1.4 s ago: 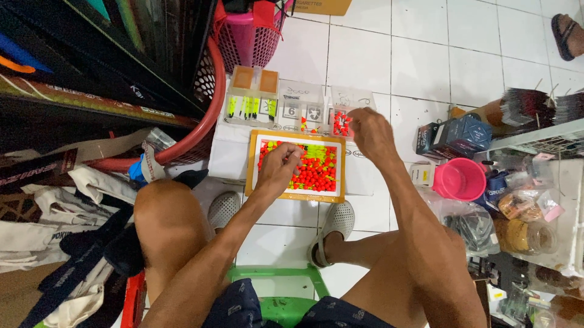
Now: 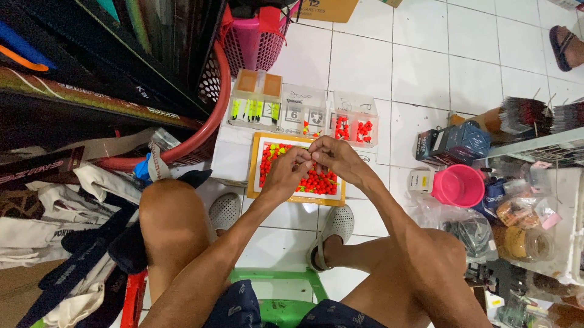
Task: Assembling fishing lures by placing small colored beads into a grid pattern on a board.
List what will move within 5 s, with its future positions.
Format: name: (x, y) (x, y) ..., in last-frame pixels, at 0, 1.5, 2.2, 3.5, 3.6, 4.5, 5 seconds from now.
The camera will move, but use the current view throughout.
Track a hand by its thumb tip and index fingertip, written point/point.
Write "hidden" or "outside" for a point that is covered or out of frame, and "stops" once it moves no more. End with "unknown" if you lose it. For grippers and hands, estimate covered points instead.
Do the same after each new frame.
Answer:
small red bead float: (310, 154) (362, 125) hidden hidden hidden hidden hidden
small red bead float: hidden hidden hidden hidden (303, 158) (309, 161) (357, 129)
left hand: (308, 163)/(310, 158) (299, 154)/(303, 154) (297, 152)/(301, 151) (299, 158)/(303, 155) (300, 160)/(305, 155) (304, 160)/(304, 168) (299, 157)/(302, 160)
right hand: (313, 156)/(309, 153) (362, 129)/(361, 122) (368, 141)/(360, 136) (328, 158)/(325, 155) (322, 160)/(320, 155) (310, 167)/(309, 163) (354, 134)/(351, 129)

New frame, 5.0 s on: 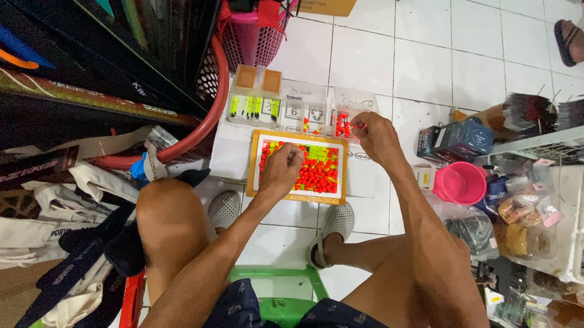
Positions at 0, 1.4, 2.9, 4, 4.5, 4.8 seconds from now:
small red bead float: hidden hidden (346, 126) (344, 120) (333, 128) (342, 114)
right hand: (355, 132)/(352, 126) (328, 170)/(324, 166) (345, 124)/(340, 123) (347, 122)/(338, 116) (338, 127)/(326, 114) (345, 114)/(338, 104)

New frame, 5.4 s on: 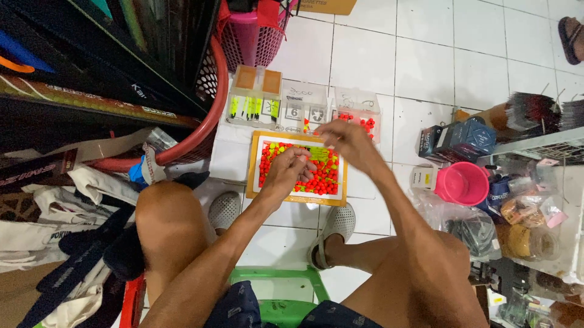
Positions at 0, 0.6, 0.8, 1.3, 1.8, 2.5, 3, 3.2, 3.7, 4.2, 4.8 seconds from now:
small red bead float: hidden (336, 133) (353, 125) (355, 110) (360, 107) (354, 121) hidden hidden hidden hidden hidden
left hand: (302, 157)/(309, 156) (306, 162)/(307, 148) (305, 160)/(308, 149) (308, 162)/(314, 154) (321, 180)/(329, 186) (333, 327)/outside unknown
right hand: (325, 138)/(317, 133) (337, 138)/(332, 128) (354, 131)/(351, 123) (356, 110)/(347, 106) (361, 108)/(355, 101) (356, 125)/(354, 120) (358, 124)/(353, 115) (349, 142)/(340, 136) (322, 175)/(317, 166) (324, 164)/(319, 161) (316, 154)/(312, 148)

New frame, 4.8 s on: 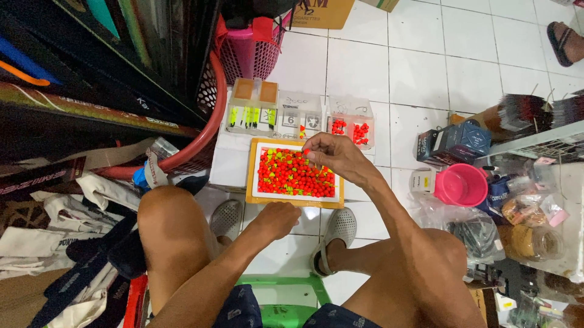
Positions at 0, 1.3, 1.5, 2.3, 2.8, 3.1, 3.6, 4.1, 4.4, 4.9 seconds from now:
small red bead float: (307, 151) (339, 115) (346, 110) (353, 111) (354, 107) (354, 107) (358, 119) (351, 124) (351, 127) hidden
right hand: (309, 155)/(305, 150) (340, 117)/(333, 111) (346, 112)/(344, 105) (355, 114)/(351, 101) (356, 107)/(350, 99) (360, 107)/(352, 103) (357, 119)/(354, 115) (352, 125)/(349, 126) (352, 131)/(350, 126) (354, 133)/(349, 125)

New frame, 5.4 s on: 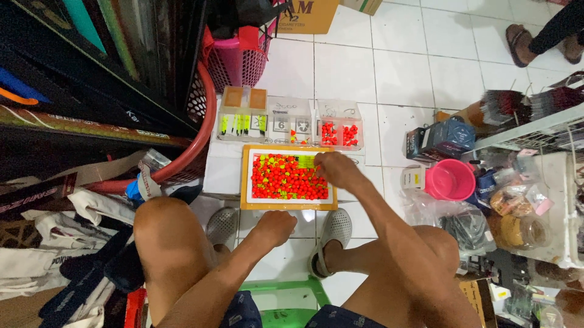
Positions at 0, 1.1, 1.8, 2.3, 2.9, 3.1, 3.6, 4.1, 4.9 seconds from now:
small red bead float: hidden (308, 143) (311, 137) (308, 139) (321, 120) (327, 113) (322, 117) (360, 121) hidden
right hand: (322, 173)/(316, 167) (309, 143)/(301, 141) (311, 140)/(305, 132) (312, 132)/(307, 136) (319, 117)/(321, 128) (326, 119)/(324, 117) (322, 124)/(316, 118) (359, 124)/(357, 119) (359, 143)/(352, 139)

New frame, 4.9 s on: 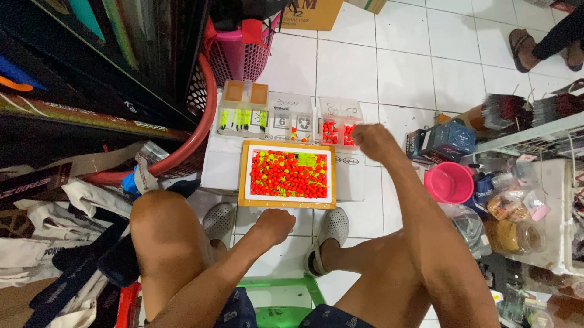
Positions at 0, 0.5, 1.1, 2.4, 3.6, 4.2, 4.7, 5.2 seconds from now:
small red bead float: hidden hidden hidden (317, 161) (327, 119) (327, 122) (348, 118) hidden
right hand: (360, 143)/(353, 138) (325, 173)/(319, 170) (323, 180)/(316, 173) (320, 142)/(315, 142) (330, 118)/(326, 115) (330, 118)/(324, 117) (348, 119)/(344, 114) (320, 164)/(311, 159)

